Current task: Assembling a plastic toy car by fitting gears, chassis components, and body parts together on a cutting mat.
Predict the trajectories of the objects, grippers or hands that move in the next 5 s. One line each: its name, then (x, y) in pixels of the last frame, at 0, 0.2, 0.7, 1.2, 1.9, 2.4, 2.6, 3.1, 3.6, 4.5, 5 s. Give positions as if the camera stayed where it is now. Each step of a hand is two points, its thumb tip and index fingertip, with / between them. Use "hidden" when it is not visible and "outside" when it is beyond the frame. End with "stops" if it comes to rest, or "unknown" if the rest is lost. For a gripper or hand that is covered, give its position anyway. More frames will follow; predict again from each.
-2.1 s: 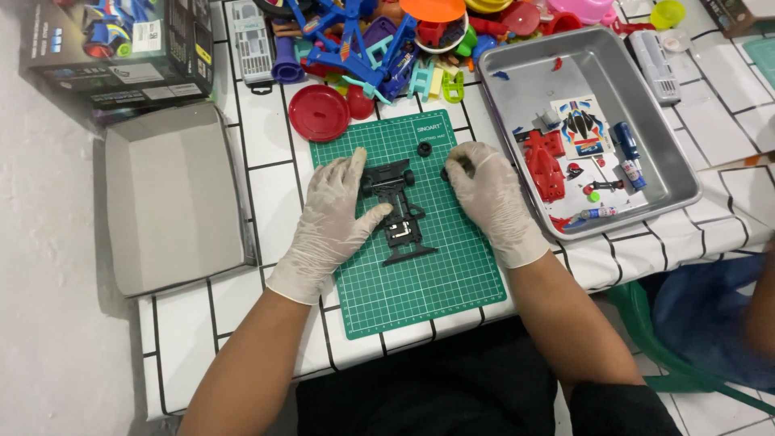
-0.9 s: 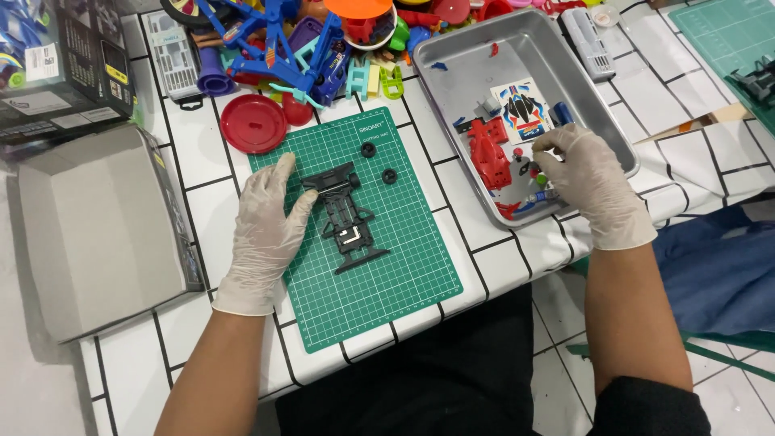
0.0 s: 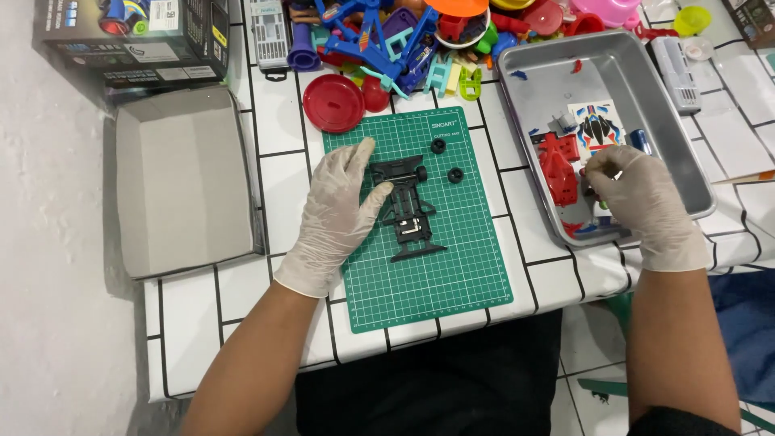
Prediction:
tiny dark metal part: hidden (567, 164) (421, 181) (402, 178) (418, 172) (426, 174) hidden hidden hidden hidden hidden
left hand: (390, 182)/(368, 140) (396, 185)/(383, 145) (409, 194)/(408, 169) (397, 183)/(393, 175) (387, 202)/(367, 182) (388, 198)/(380, 180) (390, 187)/(383, 171) (407, 194)/(386, 163) (409, 193)/(397, 163) stops
right hand: (595, 176)/(588, 175) (575, 168)/(564, 143) (427, 185)/(422, 176) (400, 183)/(404, 175) (419, 182)/(420, 175) (429, 182)/(431, 175) (432, 181)/(435, 174) (436, 188)/(434, 183) (431, 190)/(431, 186) (428, 189)/(432, 188) (424, 189)/(423, 181)

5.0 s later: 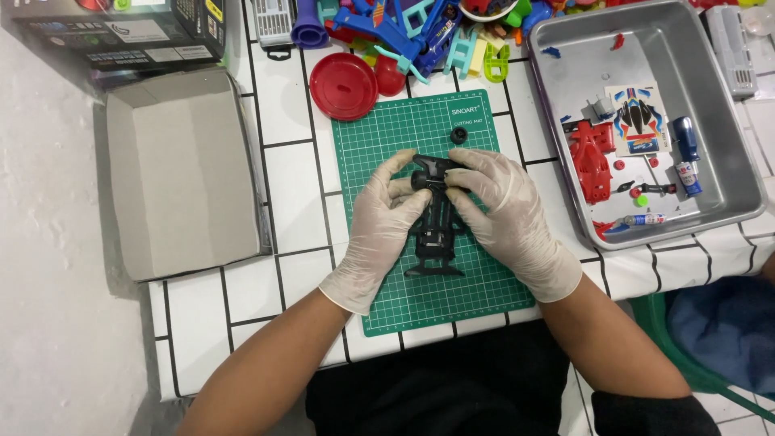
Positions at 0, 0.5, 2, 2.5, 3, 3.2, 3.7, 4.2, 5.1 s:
black toy car chassis: (436, 216) (428, 222) (434, 223) (432, 219) (425, 206) (423, 202) (422, 203) (417, 201) (415, 202)
black flat gear cover: (570, 126) (570, 126) (570, 126) (570, 126) (570, 126) (570, 126) (570, 126) (570, 126) (525, 166)
red toy car body shell: (590, 165) (590, 165) (590, 165) (590, 165) (590, 165) (590, 165) (590, 165) (594, 181) (601, 181)
left hand: (430, 192)/(412, 154) (428, 187)/(417, 156) (441, 201)/(435, 170) (426, 189)/(425, 170) (415, 180)/(421, 164) (410, 177)/(419, 159) (408, 177)/(406, 161) (406, 175)/(396, 160) (411, 177)/(404, 160)
right hand: (447, 188)/(446, 179) (440, 203)/(435, 181) (451, 193)/(446, 177) (466, 194)/(452, 167) (656, 169)/(658, 160) (689, 201)/(681, 181) (647, 184)/(641, 162) (595, 162)/(595, 146) (533, 170)/(516, 125)

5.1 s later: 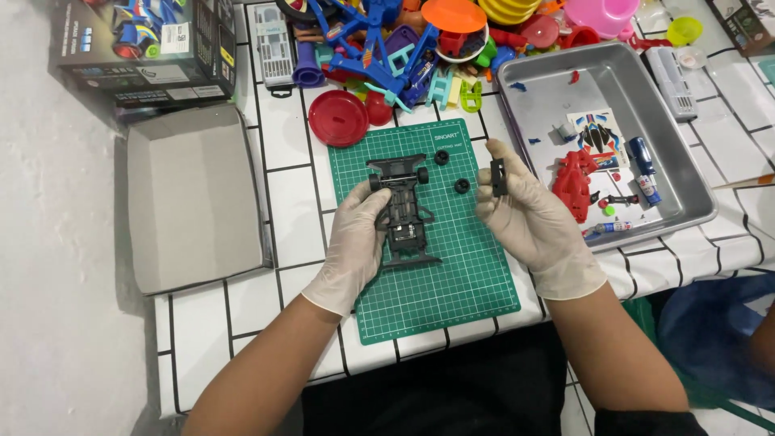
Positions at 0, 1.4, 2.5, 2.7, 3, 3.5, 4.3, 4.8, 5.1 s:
black toy car chassis: (403, 212) (413, 218) (414, 224) (414, 223) (415, 226) (410, 225) (415, 225) stops
black flat gear cover: (498, 177) (457, 185) (410, 185) (410, 185) (412, 187) (412, 193) (415, 193) (415, 190) (419, 185)
left hand: (399, 191)/(393, 177) (410, 198)/(403, 183) (415, 201)/(408, 189) (415, 199)/(408, 187) (415, 194)/(410, 188) (411, 193)/(404, 188) (409, 197)/(402, 198) (405, 198)/(399, 188) (413, 199)/(407, 182)
right hand: (505, 180)/(489, 144) (467, 199)/(454, 183) (425, 196)/(424, 176) (425, 194)/(422, 175) (422, 199)/(418, 180) (423, 199)/(449, 165) (423, 199)/(426, 188) (422, 201)/(425, 187) (429, 196)/(431, 182)

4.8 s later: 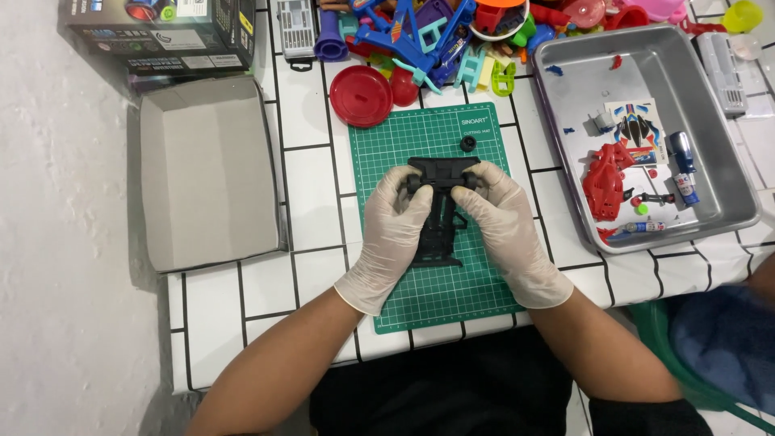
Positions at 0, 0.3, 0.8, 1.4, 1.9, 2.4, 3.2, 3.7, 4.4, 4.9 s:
black toy car chassis: (438, 212) (442, 211) (444, 205) (449, 213) (448, 214) (445, 219) (445, 217) (421, 211) (421, 216) (419, 217)
black flat gear cover: (442, 178) (447, 173) (450, 178) (452, 172) (451, 173) (446, 180) (448, 178) (422, 175) (421, 180) (418, 182)
small red plastic body piece: (621, 155) (621, 155) (621, 155) (621, 155) (621, 155) (621, 155) (621, 155) (621, 155) (660, 149) (746, 221)
left hand: (430, 186)/(424, 175) (439, 188)/(433, 169) (440, 192)/(435, 169) (443, 191)/(435, 156) (441, 185)/(434, 160) (444, 188)/(438, 170) (441, 184)/(436, 171) (415, 183)/(400, 165) (409, 188)/(389, 176) (437, 187)/(391, 115)
right hand: (448, 190)/(452, 175) (457, 186)/(460, 170) (452, 191)/(462, 165) (462, 185)/(485, 135) (475, 182)/(487, 143) (451, 203)/(449, 174) (477, 192)/(461, 162) (523, 228)/(524, 214) (652, 164)/(669, 153) (732, 237)/(768, 219)

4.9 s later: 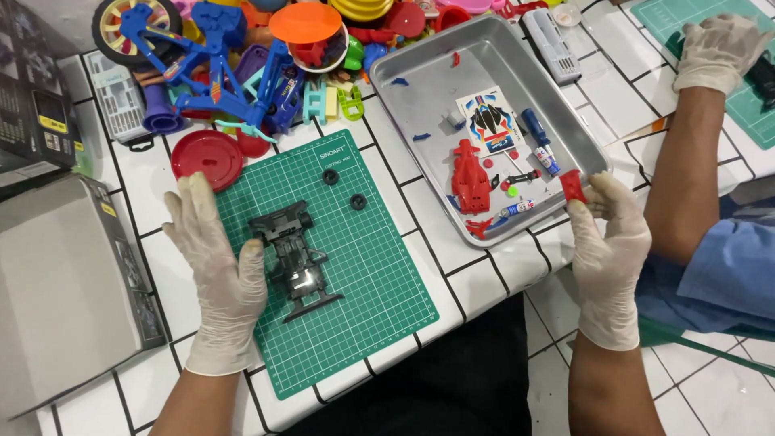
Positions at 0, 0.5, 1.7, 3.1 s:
small red plastic body piece: (573, 187) (516, 178) (437, 168) hidden
left hand: (251, 245)/(197, 182) (233, 239)/(180, 187) (209, 233)/(186, 190) (230, 220)/(210, 186)
right hand: (574, 201)/(595, 177) (517, 192)/(527, 179) (553, 171)/(542, 161) (454, 161)/(460, 124)

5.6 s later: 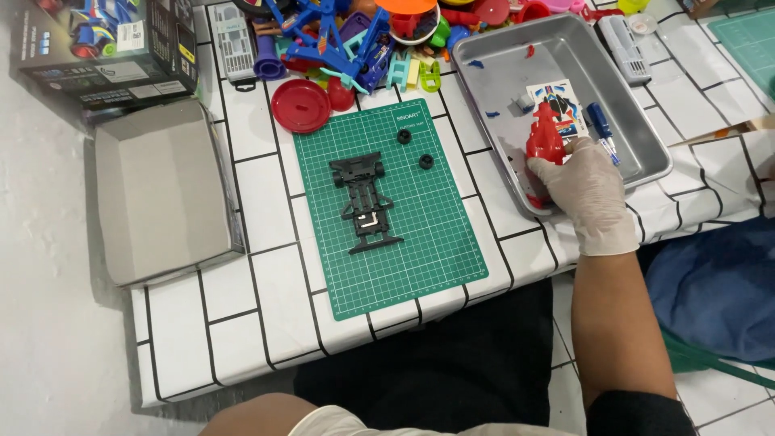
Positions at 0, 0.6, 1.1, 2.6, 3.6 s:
red toy car body shell: (544, 139) (529, 160) stops
small silver motor with blue end: (524, 103) (524, 103) hidden (387, 167) (374, 175)
right hand: (531, 163)/(566, 152) (561, 151)/(564, 142) (522, 107)/(532, 102) (386, 180)/(390, 160) (378, 185)/(375, 166)

